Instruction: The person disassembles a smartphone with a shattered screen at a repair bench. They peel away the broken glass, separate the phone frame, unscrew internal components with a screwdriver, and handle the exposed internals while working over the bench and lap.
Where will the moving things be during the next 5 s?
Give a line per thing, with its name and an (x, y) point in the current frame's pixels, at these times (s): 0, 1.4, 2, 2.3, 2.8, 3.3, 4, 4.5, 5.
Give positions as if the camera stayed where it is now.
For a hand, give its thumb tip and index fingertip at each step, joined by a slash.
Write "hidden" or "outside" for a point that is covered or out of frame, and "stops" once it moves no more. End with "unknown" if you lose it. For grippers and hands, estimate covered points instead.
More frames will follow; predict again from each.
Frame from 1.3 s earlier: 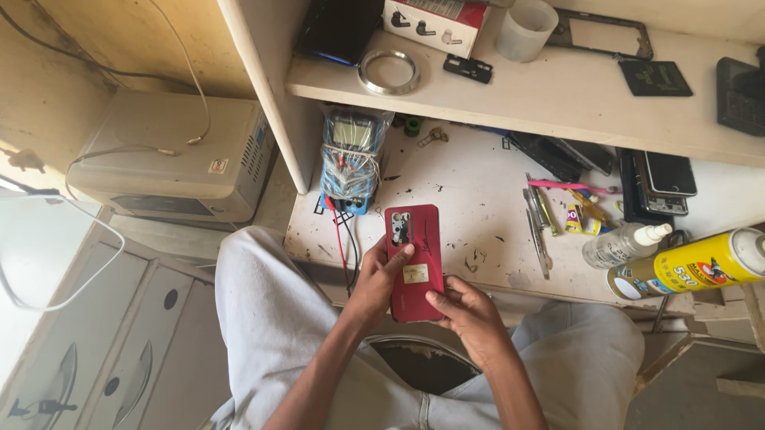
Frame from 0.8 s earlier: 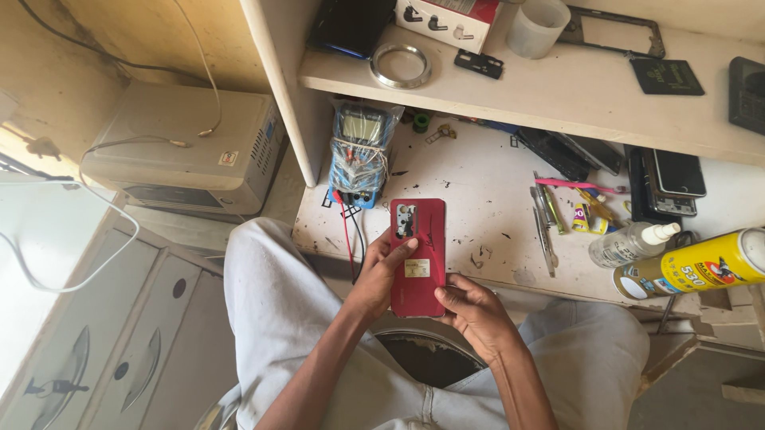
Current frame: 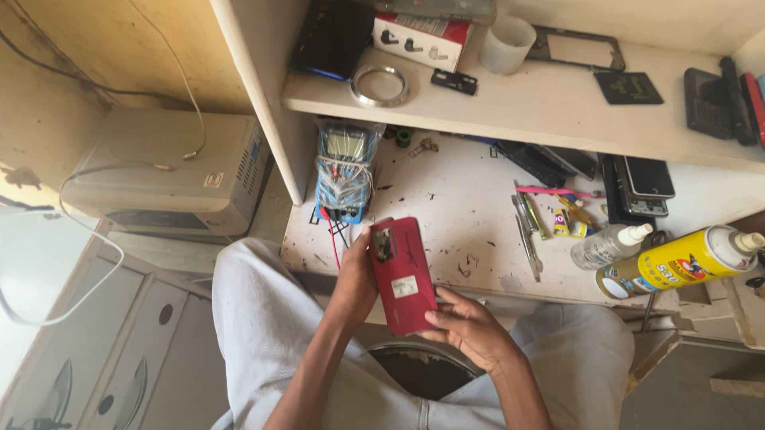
red smartphone with white sticker: (403, 276) (392, 271) (412, 293) outside hidden hidden outside stops
left hand: (366, 233)/(392, 230) (330, 232)/(349, 248) (340, 257)/(365, 254) (325, 265)/(353, 264) (369, 282)/(383, 283) (382, 305)/(389, 308) (383, 317)/(380, 311) (398, 339)/(400, 296) (388, 339)/(395, 298)
right hand: (432, 312)/(420, 287) (431, 307)/(419, 295) (457, 328)/(449, 313) outside outside (706, 304)/(695, 300) (493, 338)/(487, 342) (474, 335)/(475, 319) (504, 303)/(509, 289)

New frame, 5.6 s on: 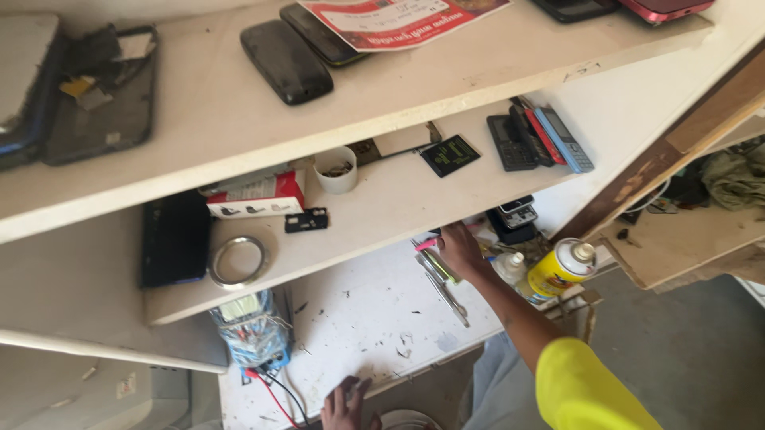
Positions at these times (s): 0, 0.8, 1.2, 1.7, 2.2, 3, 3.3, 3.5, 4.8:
black phone frame with exposed internals: hidden hidden (423, 229) (391, 298) (381, 348) (386, 354) (384, 356) (383, 354) (389, 326)
left hand: (375, 417)/(369, 374) (371, 424)/(366, 379) (370, 419)/(364, 379) (343, 353)/(361, 342) (362, 342)/(359, 322) (377, 351)/(366, 327) (375, 352)/(367, 332) (375, 349)/(367, 329) (388, 364)/(368, 328)
right hand: (436, 238)/(438, 214) (434, 229)/(430, 221) (439, 244)/(435, 236) (417, 316)/(413, 315) (408, 360)/(405, 355) (400, 360)/(396, 356) (399, 362)/(396, 360) (398, 360)/(395, 358) (410, 331)/(397, 321)

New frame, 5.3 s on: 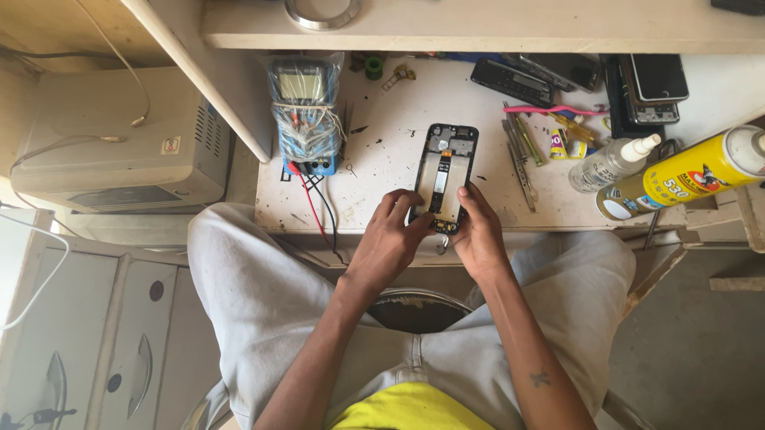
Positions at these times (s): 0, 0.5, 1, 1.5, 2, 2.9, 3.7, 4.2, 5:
black phone frame with exposed internals: (445, 178) (441, 175) (415, 183) (420, 187) (420, 185) (421, 169) (424, 171) (421, 170) (415, 169)
slim metal precision knife: (515, 146) (515, 146) (515, 146) (515, 146) (513, 143) (452, 184) (439, 179) (438, 177) hidden
left hand: (428, 234)/(430, 216) (428, 232)/(429, 214) (408, 218)/(399, 190) (408, 224)/(417, 184) (412, 221)/(419, 181) (416, 196)/(423, 164) (426, 204)/(425, 167) (422, 203)/(422, 166) (414, 203)/(416, 166)
right hand: (464, 192)/(454, 179) (461, 189)/(450, 179) (440, 188)/(438, 173) (536, 175)/(543, 166) (522, 161)/(531, 158) (478, 191)/(481, 182) (464, 188)/(466, 181) (445, 181)/(457, 175) (430, 191)/(441, 197)

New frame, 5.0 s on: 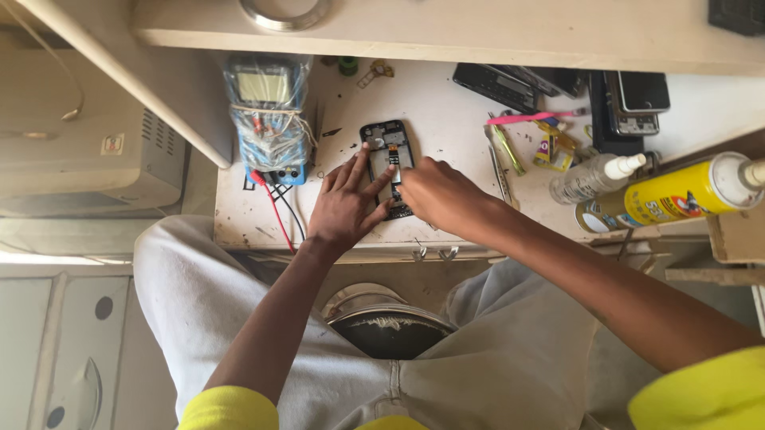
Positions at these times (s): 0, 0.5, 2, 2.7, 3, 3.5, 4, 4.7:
right hand: (407, 195)/(419, 200) (422, 212)/(411, 205) (418, 199)/(425, 197) (425, 207)/(433, 206) (423, 230)/(421, 217) (427, 202)/(421, 206) (435, 207)/(434, 200) (432, 213)/(437, 210)

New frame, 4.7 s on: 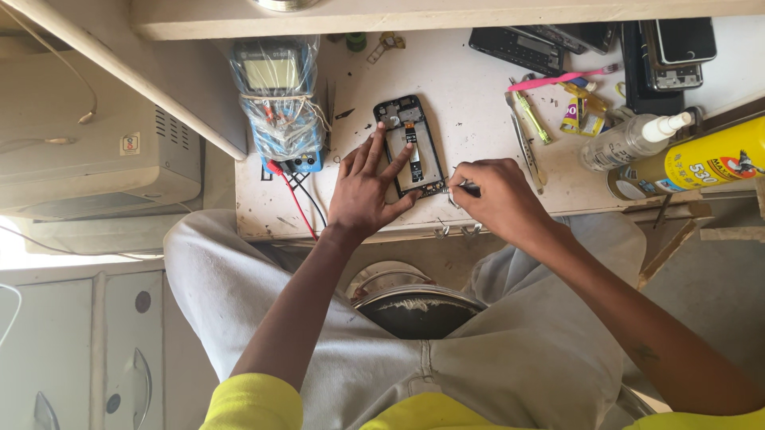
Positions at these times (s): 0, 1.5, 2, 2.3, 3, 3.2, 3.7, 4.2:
black phone frame with exposed internals: (410, 148) (402, 135) (403, 135) (400, 132) (398, 132) (397, 128) (396, 128) (408, 143)
left hand: (418, 194)/(410, 144) (432, 188)/(433, 180) (419, 190)/(425, 184) (423, 181)/(426, 176) (417, 184)/(426, 176) (421, 182)/(424, 174) (406, 181)/(419, 169) (410, 186)/(407, 142)
right hand: (452, 190)/(457, 187) (443, 183)/(449, 184) (433, 175)/(439, 172) (429, 178)/(441, 179) (425, 177)/(422, 176) (421, 180)/(421, 172) (421, 171)/(424, 167) (445, 182)/(450, 179)

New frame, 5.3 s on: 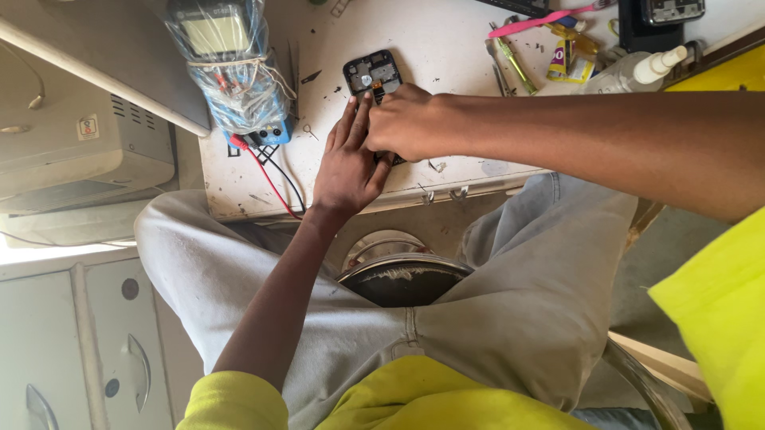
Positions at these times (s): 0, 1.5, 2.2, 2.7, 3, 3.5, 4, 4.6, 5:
slim metal precision knife: hidden hidden hidden (446, 125) (450, 124) (454, 128) (458, 132) (426, 148) (419, 147)
left hand: (389, 155)/(383, 122) (391, 152)/(382, 108) stops
right hand: (402, 145)/(393, 146) (383, 153)/(375, 118) (410, 132)/(410, 118) (446, 124)/(449, 125) (450, 135)/(435, 120) (449, 147)/(425, 122) (462, 142)/(462, 123) (426, 161)/(421, 146) (420, 159)/(418, 148)

